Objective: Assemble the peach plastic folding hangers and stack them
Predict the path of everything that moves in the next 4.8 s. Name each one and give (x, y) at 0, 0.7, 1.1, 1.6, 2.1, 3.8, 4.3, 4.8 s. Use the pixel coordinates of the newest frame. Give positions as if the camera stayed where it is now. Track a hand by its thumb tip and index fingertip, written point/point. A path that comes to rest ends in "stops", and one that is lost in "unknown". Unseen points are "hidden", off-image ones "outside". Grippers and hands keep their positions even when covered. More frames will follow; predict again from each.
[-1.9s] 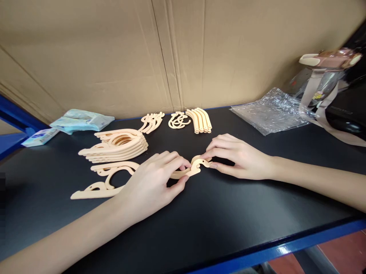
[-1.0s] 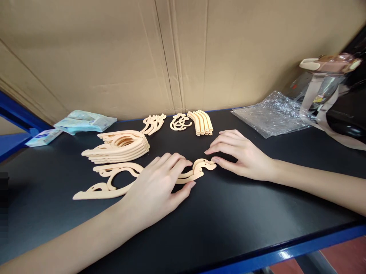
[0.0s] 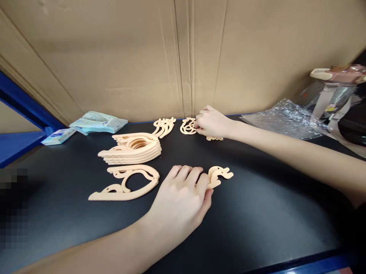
peach notched hanger end piece: (215, 181) (221, 186) (221, 188) stops
peach notched hanger end piece: (211, 173) (218, 178) (216, 180) (217, 177) (218, 177) (218, 177) (218, 177) (215, 186)
peach plastic hanger hook: (190, 129) (191, 146) (191, 160) stops
peach curved hanger arm: (222, 125) (222, 125) (222, 125) (222, 125) (222, 125) (222, 125) (223, 126) (229, 130)
left hand: (207, 184)/(206, 187) (215, 192)/(213, 192) (216, 194)/(213, 189) (216, 194)/(214, 190) (215, 194)/(215, 190) (217, 193)/(217, 186) (216, 193)/(216, 187) (217, 192)/(215, 173)
right hand: (198, 127)/(203, 131) (199, 149)/(204, 152) (200, 163)/(208, 167) (204, 152)/(205, 150) (222, 121)/(217, 122) (221, 124)/(224, 130) (221, 126)/(222, 130) (221, 127)/(230, 124)

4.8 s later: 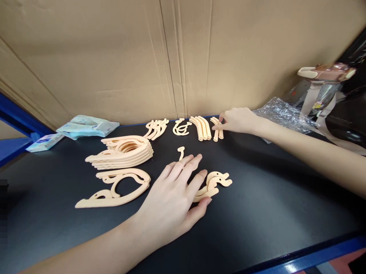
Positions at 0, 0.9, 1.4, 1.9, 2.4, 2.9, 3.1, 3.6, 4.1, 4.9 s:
peach notched hanger end piece: (212, 190) (213, 190) (218, 193) (224, 199) (224, 213) stops
peach notched hanger end piece: (206, 187) (210, 176) (213, 179) (217, 193) (213, 207) stops
peach plastic hanger hook: (181, 156) (183, 164) (195, 172) (202, 172) (198, 185) (192, 176) (191, 145) (192, 136) (190, 140) (188, 133)
peach curved hanger arm: (216, 130) (225, 157) (201, 157) (198, 158) (190, 159) (190, 159) (199, 160) (204, 161) (206, 165) (195, 161)
peach curved hanger arm: (221, 130) (225, 153) (200, 152) (197, 153) (189, 154) (189, 154) (184, 161) stops
left hand: (207, 194)/(206, 175) (212, 201)/(209, 183) (212, 206)/(219, 194) (208, 201)/(216, 192) (181, 164)/(181, 158) (178, 164)/(179, 162) (179, 163)/(176, 165) (187, 169)/(190, 162) (188, 171)/(185, 172) (173, 141)/(172, 141)
right hand: (213, 127)/(222, 124) (229, 159)/(235, 154) (209, 154)/(216, 156) (200, 153)/(204, 153) (206, 167)/(212, 174) (207, 165)/(208, 168) (201, 155)/(202, 157) (199, 149)/(202, 151) (196, 154)/(199, 156) (189, 154)/(196, 152)

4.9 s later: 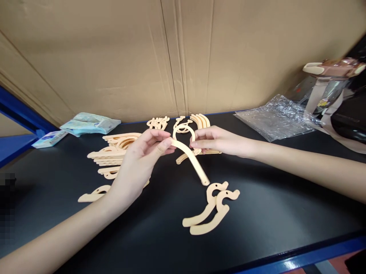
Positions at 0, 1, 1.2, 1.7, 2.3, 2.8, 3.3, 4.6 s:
peach plastic hanger hook: (188, 130) (185, 134) (186, 135) (191, 140) (189, 139) (181, 142) (184, 139) (209, 151)
peach curved hanger arm: (192, 158) (164, 193) (168, 201) (176, 200) (174, 193) (176, 192) (180, 185) (193, 186)
left hand: (172, 138)/(171, 138) (181, 164)/(187, 176) (194, 166)/(191, 170) (194, 160)/(200, 167) (197, 162)/(194, 188) (199, 163)/(190, 193) (195, 161)/(194, 180) (205, 185)/(187, 189)
right hand: (188, 151)/(195, 149) (191, 147)/(183, 152) (189, 150)/(185, 153) (193, 149)/(188, 146) (192, 150)/(187, 148) (190, 152)/(186, 154) (190, 157)/(198, 152) (207, 164)/(198, 146)

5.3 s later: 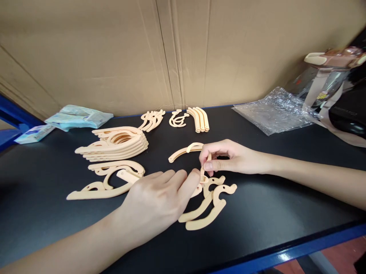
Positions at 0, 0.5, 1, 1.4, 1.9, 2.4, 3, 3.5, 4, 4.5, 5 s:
peach plastic hanger hook: (200, 150) (201, 150) (200, 153) (198, 154) (198, 154) (199, 153) (198, 155) (196, 152) (180, 137) (180, 140) (179, 140)
peach curved hanger arm: (194, 190) (192, 184) (195, 184) (194, 186) (194, 186) (196, 189) (198, 190) (200, 188) (168, 202) (166, 201) (166, 199)
peach curved hanger arm: (186, 150) (186, 150) (186, 150) (186, 150) (186, 150) (186, 150) (186, 150) (186, 150) (200, 148) (197, 141) (209, 153)
left hand: (190, 178)/(188, 184) (207, 186)/(181, 188) (208, 186)/(183, 189) (209, 188)/(184, 191) (205, 188)/(183, 192) (206, 189)/(184, 195) (208, 194)/(187, 196) (199, 186)/(197, 200) (194, 165)/(194, 162) (191, 164)/(192, 161) (192, 158)/(194, 161)
right hand: (202, 168)/(205, 170) (202, 168)/(203, 172) (202, 177)/(206, 180) (202, 175)/(202, 178) (199, 175)/(203, 178) (199, 172)/(204, 177) (198, 180)/(206, 181) (200, 171)/(201, 171) (203, 148)/(198, 141) (211, 137)/(208, 142) (213, 135)/(231, 142)

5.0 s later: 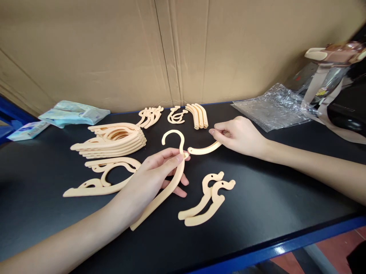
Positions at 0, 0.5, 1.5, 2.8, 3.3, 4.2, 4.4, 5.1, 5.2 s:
peach plastic hanger hook: (178, 136) (188, 141) (185, 137) (191, 143) (175, 137) (185, 141) (189, 144) (187, 141) (186, 138)
peach curved hanger arm: (164, 195) (167, 197) (167, 192) (176, 196) (163, 196) (164, 198) (164, 198) (165, 202) (166, 201)
peach curved hanger arm: (208, 149) (211, 157) (211, 154) (212, 148) (207, 154) (209, 160) (210, 161) stops
left hand: (190, 154)/(192, 157) (195, 161)/(202, 159) (191, 155)/(198, 152) (201, 167)/(208, 169) (193, 157)/(192, 157) (190, 154)/(198, 156) (193, 156)/(203, 159) (197, 161)/(203, 163) (198, 161)/(203, 163)
right hand: (212, 131)/(230, 138) (213, 136)/(230, 142) (215, 133)/(230, 139) (215, 124)/(233, 133) (199, 148)/(227, 147) (202, 170)/(219, 159) (202, 172)/(219, 159) (202, 174)/(219, 159) (202, 175)/(220, 159)

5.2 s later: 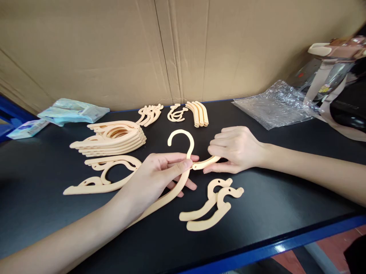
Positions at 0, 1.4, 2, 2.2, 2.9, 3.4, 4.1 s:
peach plastic hanger hook: (185, 136) (179, 124) (186, 127) (186, 127) (187, 128) (190, 125) (189, 125)
peach curved hanger arm: (165, 199) (186, 165) (184, 169) (184, 169) (190, 163) (201, 160) (200, 160)
peach curved hanger arm: (211, 161) (211, 145) (212, 140) (212, 139) (212, 137) (213, 132) (205, 135)
left hand: (197, 159)/(202, 161) (201, 168)/(203, 161) (188, 168)/(183, 171) (188, 168)/(184, 165) (187, 170)/(191, 160) (198, 177)/(198, 160) (220, 227)/(225, 205)
right hand: (202, 173)/(220, 157) (199, 149)/(224, 148) (201, 142)/(217, 144) (200, 142)/(218, 143) (201, 139)/(213, 139) (207, 134)/(212, 135) (204, 136)/(205, 139)

